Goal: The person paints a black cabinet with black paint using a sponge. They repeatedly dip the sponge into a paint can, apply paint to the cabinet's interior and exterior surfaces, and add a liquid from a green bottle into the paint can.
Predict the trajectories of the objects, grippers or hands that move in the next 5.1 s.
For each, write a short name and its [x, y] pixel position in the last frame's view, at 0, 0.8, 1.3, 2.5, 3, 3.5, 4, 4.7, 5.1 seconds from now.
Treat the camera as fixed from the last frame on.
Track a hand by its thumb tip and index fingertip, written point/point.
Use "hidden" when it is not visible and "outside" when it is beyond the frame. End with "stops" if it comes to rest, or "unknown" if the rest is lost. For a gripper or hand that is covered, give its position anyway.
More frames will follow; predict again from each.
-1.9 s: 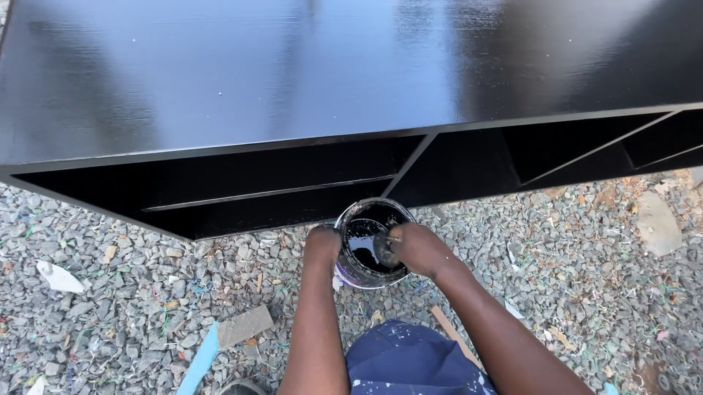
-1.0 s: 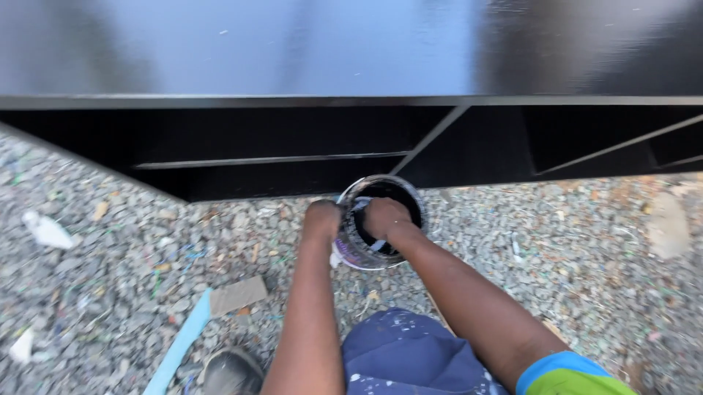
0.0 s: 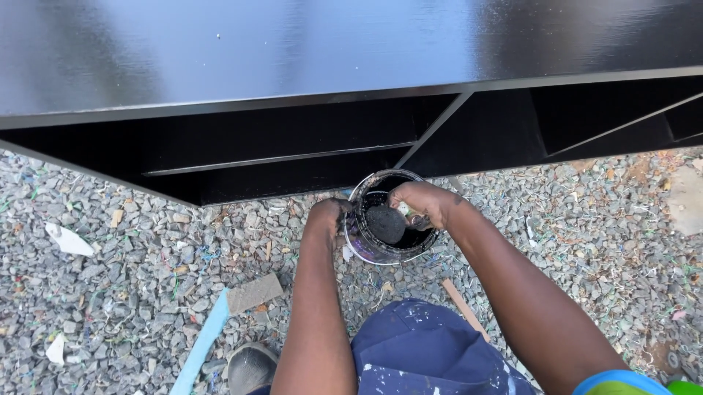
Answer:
open purple can of black paint: [392, 217] [379, 226] [429, 288] [450, 290] [396, 306] stops
paint-soaked sponge: [388, 223] [386, 232] [571, 318] [554, 273] [518, 218] [425, 163] [413, 171] [476, 168] [540, 160]
left hand: [348, 208]/[348, 211] [354, 258]/[356, 258] [441, 369]/[435, 356] [517, 327]/[504, 317] [489, 270]/[456, 276] [425, 202]/[420, 193] [415, 226]/[415, 203] [459, 197]/[451, 197] [527, 182]/[502, 188]
right hand: [393, 206]/[396, 209] [396, 217]/[396, 218] [613, 279]/[558, 283] [559, 258]/[536, 254] [525, 211]/[510, 201] [437, 157]/[437, 160] [414, 169]/[416, 164] [480, 166]/[474, 158] [549, 156]/[548, 157]

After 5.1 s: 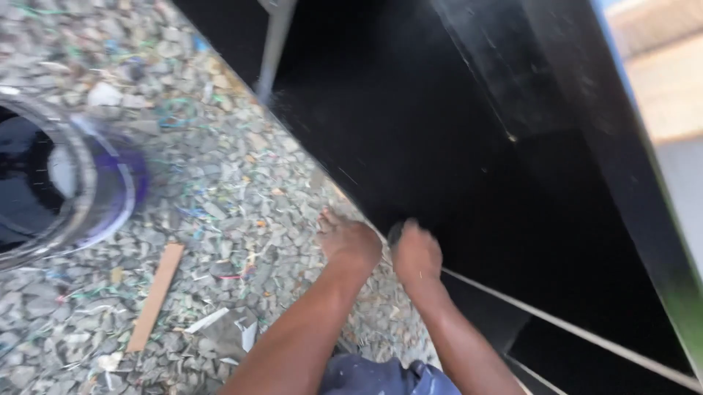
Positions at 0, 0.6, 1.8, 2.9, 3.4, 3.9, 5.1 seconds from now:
paint-soaked sponge: [398, 235] [410, 221] [379, 202] [350, 178] [311, 180] [391, 272] hidden
left hand: [361, 234]/[340, 219] [345, 227]/[346, 232] [330, 166]/[340, 154] [277, 158]/[284, 157] [277, 172]/[297, 172] [346, 213]/[349, 222] [148, 203]/[156, 192]
right hand: [407, 239]/[406, 240] [420, 210]/[420, 217] [384, 202]/[388, 197] [356, 180]/[365, 173] [316, 174]/[326, 181] [394, 275]/[401, 278] [34, 153]/[50, 171]

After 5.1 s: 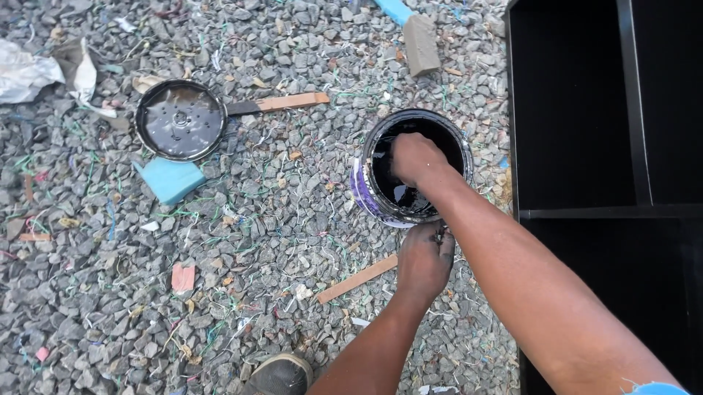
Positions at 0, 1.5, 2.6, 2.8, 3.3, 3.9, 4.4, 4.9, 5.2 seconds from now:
paint-soaked sponge: hidden [620, 370] outside outside outside outside outside outside outside
left hand: [447, 231]/[444, 227] [560, 310]/[548, 318] [599, 349]/[598, 343] [590, 352]/[590, 348] [563, 345]/[565, 342] [570, 384]/[577, 383] [534, 342]/[539, 341] outside outside
right hand: [406, 159]/[403, 172] [633, 379]/[624, 380] outside outside outside [645, 390]/[644, 394] outside outside outside

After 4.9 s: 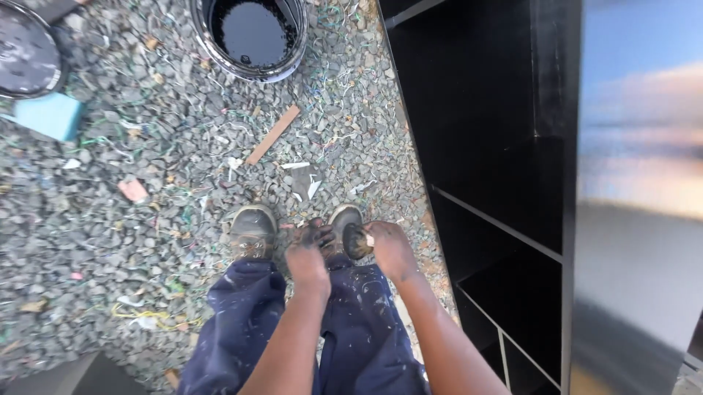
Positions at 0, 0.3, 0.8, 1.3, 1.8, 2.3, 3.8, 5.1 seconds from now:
open purple can of black paint: [250, 31] [250, 31] [250, 31] [250, 31] [233, 25] [265, 40] [388, 257] [388, 257]
paint-soaked sponge: [356, 241] [348, 236] [326, 174] [248, 83] [221, 61] [310, 112] [384, 252] [385, 262]
left hand: [313, 232]/[321, 225] [263, 225]/[275, 223] [204, 122]/[213, 122] [160, 56]/[162, 43] [220, 86]/[214, 68] [244, 109]/[248, 106] [387, 313]/[368, 285] [389, 284]/[367, 268]
right hand: [373, 232]/[366, 226] [356, 242]/[365, 222] [340, 182]/[353, 171] [261, 90]/[278, 85] [236, 71]/[244, 69] [322, 130]/[332, 126] [385, 255]/[386, 253] [395, 267]/[395, 266]

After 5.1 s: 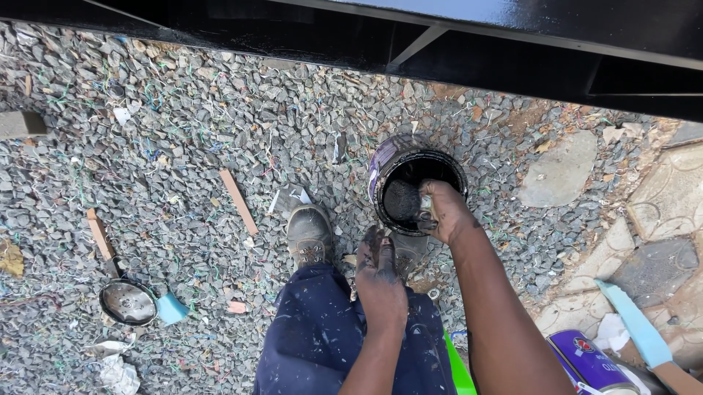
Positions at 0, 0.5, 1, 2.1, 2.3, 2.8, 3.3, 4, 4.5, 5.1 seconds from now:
paint-soaked sponge: [404, 201] [402, 201] [448, 236] [399, 207] [456, 239] outside outside outside outside outside
left hand: [384, 243]/[369, 237] [366, 243]/[346, 240] [369, 311]/[367, 284] [325, 312]/[322, 295] [367, 328]/[346, 300] outside unknown
right hand: [422, 193]/[419, 192] [421, 190]/[413, 196] [470, 248]/[455, 242] [420, 198]/[406, 201] [473, 262]/[460, 257] outside outside outside outside outside

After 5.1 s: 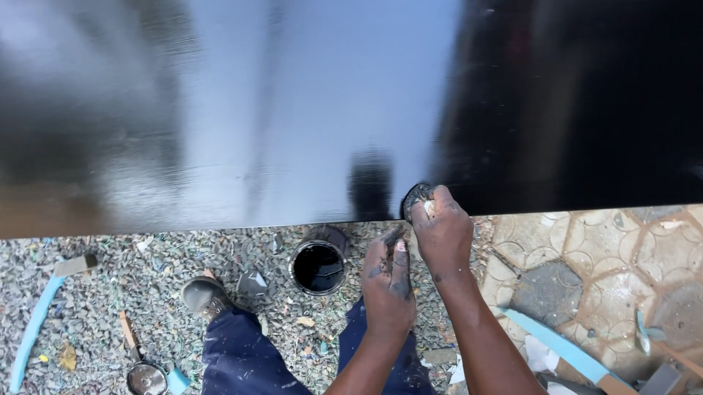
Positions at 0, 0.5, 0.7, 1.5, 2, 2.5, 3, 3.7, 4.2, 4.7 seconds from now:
paint-soaked sponge: [417, 203] [266, 210] [211, 214] outside outside outside [50, 306] [297, 299] [306, 278] [321, 266]
left hand: [397, 246]/[400, 229] [221, 262]/[236, 235] [142, 266]/[164, 240] outside outside outside [68, 350]/[85, 343] [250, 330]/[258, 335] [274, 299]/[279, 300] [285, 309]/[294, 297]
right hand: [421, 203]/[433, 215] [266, 211]/[280, 219] [206, 215]/[225, 220] outside outside outside [46, 313]/[68, 295] [295, 306]/[308, 297] [308, 283]/[315, 277] [319, 271]/[319, 269]

